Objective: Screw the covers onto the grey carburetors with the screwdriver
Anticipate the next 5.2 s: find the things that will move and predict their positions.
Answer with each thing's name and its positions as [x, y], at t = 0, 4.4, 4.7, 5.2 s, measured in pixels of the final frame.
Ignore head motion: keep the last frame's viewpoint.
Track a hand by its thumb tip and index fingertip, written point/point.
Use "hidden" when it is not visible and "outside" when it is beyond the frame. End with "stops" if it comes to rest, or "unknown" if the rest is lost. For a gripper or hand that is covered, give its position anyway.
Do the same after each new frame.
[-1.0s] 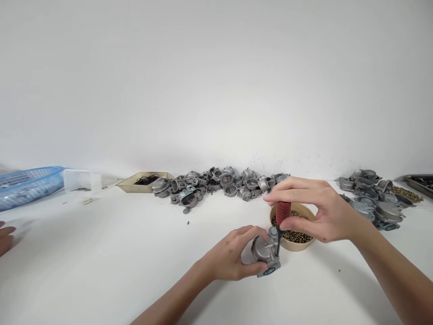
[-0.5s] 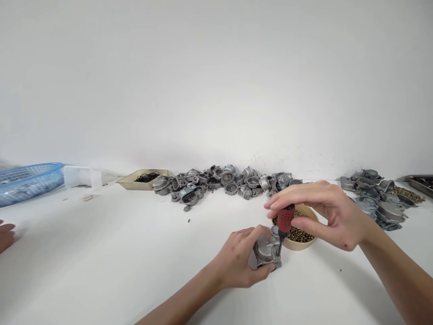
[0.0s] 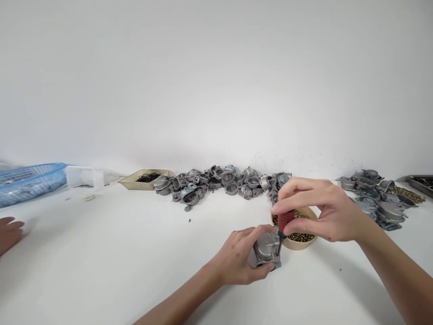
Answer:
red-handled screwdriver: [283, 227] hidden [293, 222] [282, 221]
left hand: [272, 262]/[275, 234] [264, 267]/[275, 241] [264, 266]/[272, 239] [268, 265]/[272, 238]

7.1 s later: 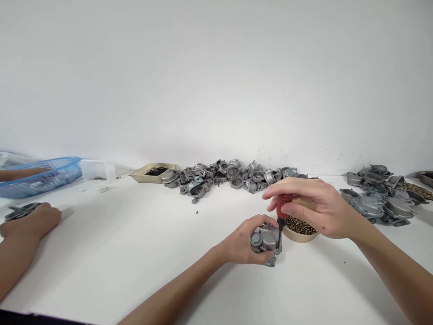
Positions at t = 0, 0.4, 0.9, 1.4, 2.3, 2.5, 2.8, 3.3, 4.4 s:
red-handled screwdriver: [282, 216] [285, 214] [285, 216] [286, 217] [290, 218] [289, 219] [287, 215] [289, 217] [291, 218]
left hand: [272, 257]/[276, 229] [271, 256]/[276, 229] [270, 249]/[284, 235] [272, 251]/[281, 245] [269, 252]/[273, 248] [270, 250]/[274, 248] [270, 253]/[274, 248] [270, 250]/[276, 246] [271, 251]/[274, 249]
right hand: [286, 204]/[265, 199] [284, 210]/[266, 195] [290, 210]/[268, 198] [287, 215]/[270, 207] [291, 216]/[275, 213] [289, 216]/[272, 215] [289, 213]/[268, 198] [281, 227]/[268, 208] [287, 215]/[269, 205]

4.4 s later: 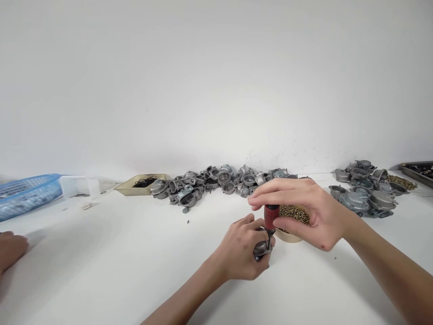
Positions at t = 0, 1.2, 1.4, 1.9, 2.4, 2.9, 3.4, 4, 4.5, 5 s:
red-handled screwdriver: [271, 221] [267, 222] [265, 223] [267, 222] [266, 217] [269, 217] [268, 222] [304, 191] [295, 210] [303, 211]
left hand: [262, 254]/[265, 252] [263, 255]/[265, 253] [262, 254]/[266, 251] [263, 255]/[268, 242] [265, 254]/[267, 240] [266, 254]/[268, 240] [266, 253]/[268, 240] [270, 263]/[273, 242] [259, 256]/[261, 229] [250, 241]/[254, 224]
right hand: [269, 217]/[249, 210] [267, 216]/[248, 211] [271, 214]/[246, 213] [267, 217]/[248, 211] [262, 215]/[249, 202] [269, 215]/[257, 208] [271, 216]/[258, 219] [307, 191]/[312, 183] [300, 214]/[298, 214] [308, 213]/[298, 210]

